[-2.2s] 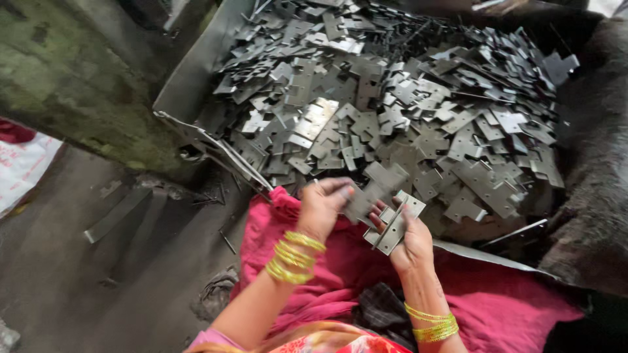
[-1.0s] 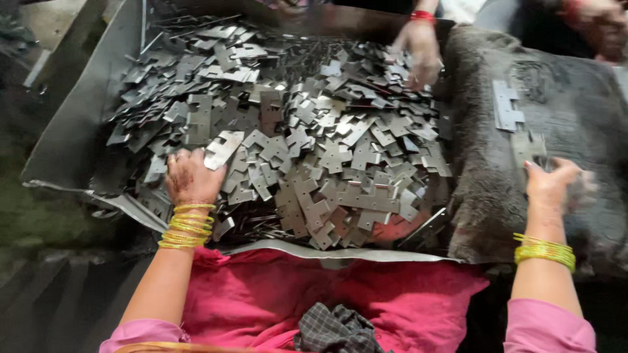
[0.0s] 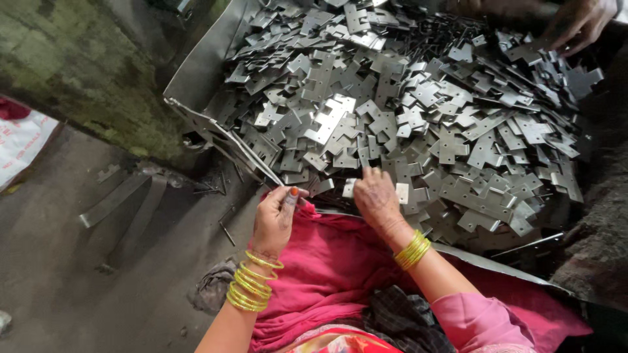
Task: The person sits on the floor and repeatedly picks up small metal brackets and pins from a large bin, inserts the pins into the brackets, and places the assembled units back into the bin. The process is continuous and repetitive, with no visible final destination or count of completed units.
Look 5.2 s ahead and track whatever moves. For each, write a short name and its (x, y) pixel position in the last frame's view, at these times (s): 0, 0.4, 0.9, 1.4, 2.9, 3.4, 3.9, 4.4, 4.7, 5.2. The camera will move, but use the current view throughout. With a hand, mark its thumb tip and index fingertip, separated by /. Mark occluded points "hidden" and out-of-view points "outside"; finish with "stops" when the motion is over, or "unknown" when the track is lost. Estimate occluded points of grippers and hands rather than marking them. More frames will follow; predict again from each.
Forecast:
steel hinge leaf: (377, 191) (378, 190) (485, 188) (548, 203) (431, 213) (528, 210) hidden hidden hidden hidden
thin metal pin: hidden hidden hidden (510, 204) (425, 202) hidden hidden hidden hidden hidden
steel hinge leaf: hidden hidden hidden hidden (420, 219) (524, 212) hidden hidden hidden hidden
steel hinge leaf: hidden hidden hidden hidden hidden hidden (387, 180) (354, 191) (375, 195) (510, 242)
left hand: (296, 190)/(305, 193) (329, 177)/(337, 183) (403, 160)/(409, 153) (382, 188)/(381, 182) (418, 222)/(412, 213) (343, 166)/(343, 167) (375, 174)/(369, 171) (293, 193)/(301, 189) (314, 188)/(321, 184) (407, 201)/(406, 197)
right hand: (362, 192)/(365, 192) (365, 195)/(366, 191) (463, 193)/(470, 189) (506, 203)/(514, 198) (440, 199)/(432, 187) (545, 227)/(556, 217) (441, 229)/(481, 188) (358, 194)/(359, 193) (365, 193)/(366, 191) (519, 217)/(512, 209)

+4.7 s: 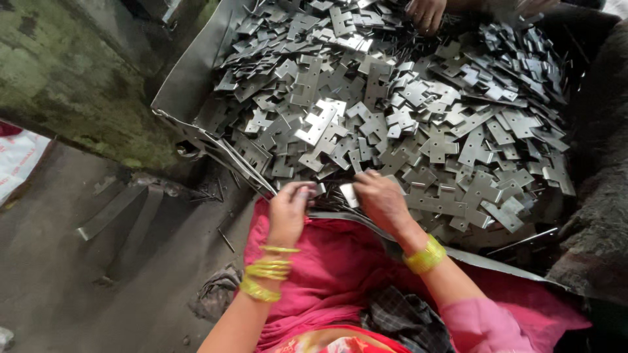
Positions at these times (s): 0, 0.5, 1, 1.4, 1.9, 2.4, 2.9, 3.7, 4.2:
steel hinge leaf: (369, 191) (506, 232) (390, 225) (394, 206) (442, 224) hidden hidden hidden hidden
thin metal pin: hidden (487, 230) (430, 210) (382, 194) hidden hidden hidden hidden hidden
steel hinge leaf: hidden (431, 197) (381, 220) (380, 217) (439, 224) hidden hidden hidden hidden
steel hinge leaf: hidden hidden hidden hidden hidden (375, 184) (407, 205) (454, 235) (397, 233)
left hand: (309, 187)/(315, 183) (402, 196)/(401, 192) (394, 204)/(394, 191) (379, 224)/(377, 216) (335, 170)/(330, 162) (350, 179)/(344, 156) (286, 194)/(288, 187) (373, 181)/(368, 170) (394, 209)/(393, 195)
right hand: (359, 190)/(360, 188) (515, 206)/(508, 199) (415, 199)/(391, 189) (391, 196)/(391, 183) (463, 234)/(464, 222) (497, 212)/(548, 172) (363, 197)/(364, 198) (459, 216)/(451, 212) (418, 207)/(388, 204)

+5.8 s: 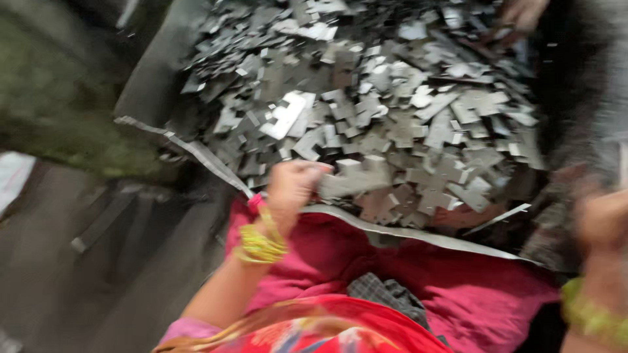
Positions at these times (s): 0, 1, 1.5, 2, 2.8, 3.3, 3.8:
steel hinge leaf: (355, 178) (342, 167) (413, 203) (375, 207) (554, 161) hidden hidden
steel hinge leaf: hidden hidden (338, 164) (361, 203) (551, 163) hidden hidden
steel hinge leaf: hidden hidden hidden hidden hidden (346, 194) (349, 176)
left hand: (324, 169)/(329, 172) (314, 187)/(316, 184) (331, 173)/(329, 169) (349, 221)/(339, 205) (309, 155)/(315, 140) (319, 187)/(325, 191) (267, 189)/(280, 185)
right hand: (492, 198)/(536, 146) (357, 165)/(348, 157) (418, 186)/(411, 178) (403, 193)/(364, 184) (551, 191)/(581, 183) (398, 222)/(406, 176) (347, 178)/(348, 179)

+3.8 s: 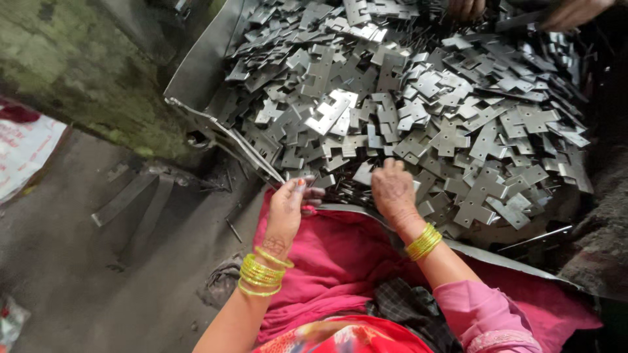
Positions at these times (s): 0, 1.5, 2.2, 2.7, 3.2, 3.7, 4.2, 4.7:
steel hinge leaf: (383, 178) (410, 194) (389, 215) outside hidden hidden hidden hidden
steel hinge leaf: hidden (400, 213) (386, 220) outside hidden hidden hidden hidden
steel hinge leaf: hidden hidden hidden (330, 112) (370, 173) (371, 175) (424, 169) (502, 161)
left hand: (302, 183)/(314, 180) (409, 241)/(410, 194) (374, 220)/(381, 210) (329, 124)/(327, 125) (358, 167)/(365, 158) (296, 179)/(299, 173) (337, 168)/(342, 164) (391, 174)/(383, 162)
right hand: (380, 180)/(381, 181) (409, 195)/(404, 187) (398, 217)/(404, 191) outside (504, 163)/(542, 122) (381, 183)/(381, 178) (374, 195)/(373, 194) (473, 165)/(470, 163)

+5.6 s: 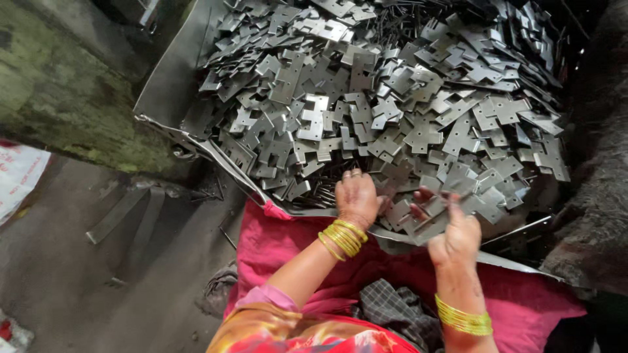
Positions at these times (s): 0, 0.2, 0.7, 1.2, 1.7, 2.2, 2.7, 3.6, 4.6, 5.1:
steel hinge leaf: (442, 214) (427, 211) (399, 205) (427, 207) outside hidden hidden hidden hidden hidden
thin metal pin: (436, 217) (419, 211) (387, 194) hidden hidden hidden hidden hidden hidden hidden
steel hinge leaf: hidden (381, 177) (385, 214) (423, 209) outside hidden hidden hidden hidden hidden
steel hinge leaf: hidden hidden hidden hidden (321, 170) (430, 229) (385, 169) (432, 235) (365, 225) outside
steel hinge leaf: hidden hidden hidden hidden hidden hidden hidden (391, 206) (362, 230) outside
left hand: (383, 195)/(365, 180) (376, 176)/(368, 171) (382, 215)/(378, 208) (324, 151)/(326, 152) (318, 168)/(315, 158) (402, 233)/(417, 226) (267, 211)/(267, 202) (387, 193)/(381, 183) (352, 227)/(355, 216) (306, 184)/(301, 176)
right hand: (456, 196)/(447, 192) (426, 192)/(424, 184) (399, 191)/(404, 175) (435, 221)/(438, 207) outside (477, 236)/(443, 227) (375, 167)/(377, 170) (437, 216)/(428, 210) (374, 230)/(372, 211) outside

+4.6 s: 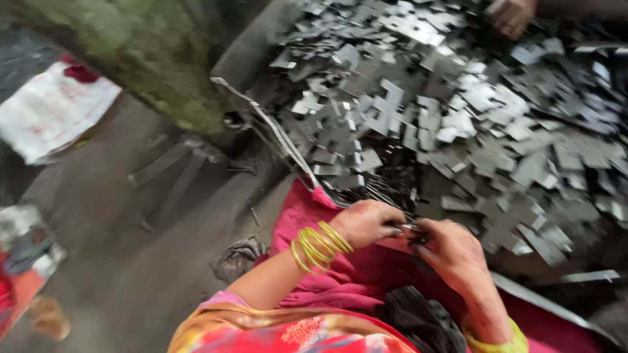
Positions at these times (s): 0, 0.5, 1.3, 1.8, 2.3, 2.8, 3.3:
steel hinge leaf: (408, 231) outside hidden hidden hidden hidden hidden
steel hinge leaf: (403, 235) outside hidden hidden hidden hidden hidden
steel hinge leaf: hidden hidden (423, 168) (458, 198) (477, 237) (427, 224) (440, 208)
thin metal pin: hidden hidden hidden hidden (453, 240) (414, 226) hidden
steel hinge leaf: hidden hidden hidden hidden (451, 162) (416, 201) (429, 212)
left hand: (395, 230)/(398, 220) (361, 177)/(359, 167) (372, 221)/(375, 214) (422, 167)/(420, 161) (433, 162)/(431, 166) (400, 197)/(404, 189) (437, 238)/(431, 194)
right hand: (417, 238)/(419, 219) outside (426, 181)/(420, 172) (475, 209)/(474, 193) (482, 224)/(480, 211) (453, 209)/(432, 198) (432, 210)/(430, 203)

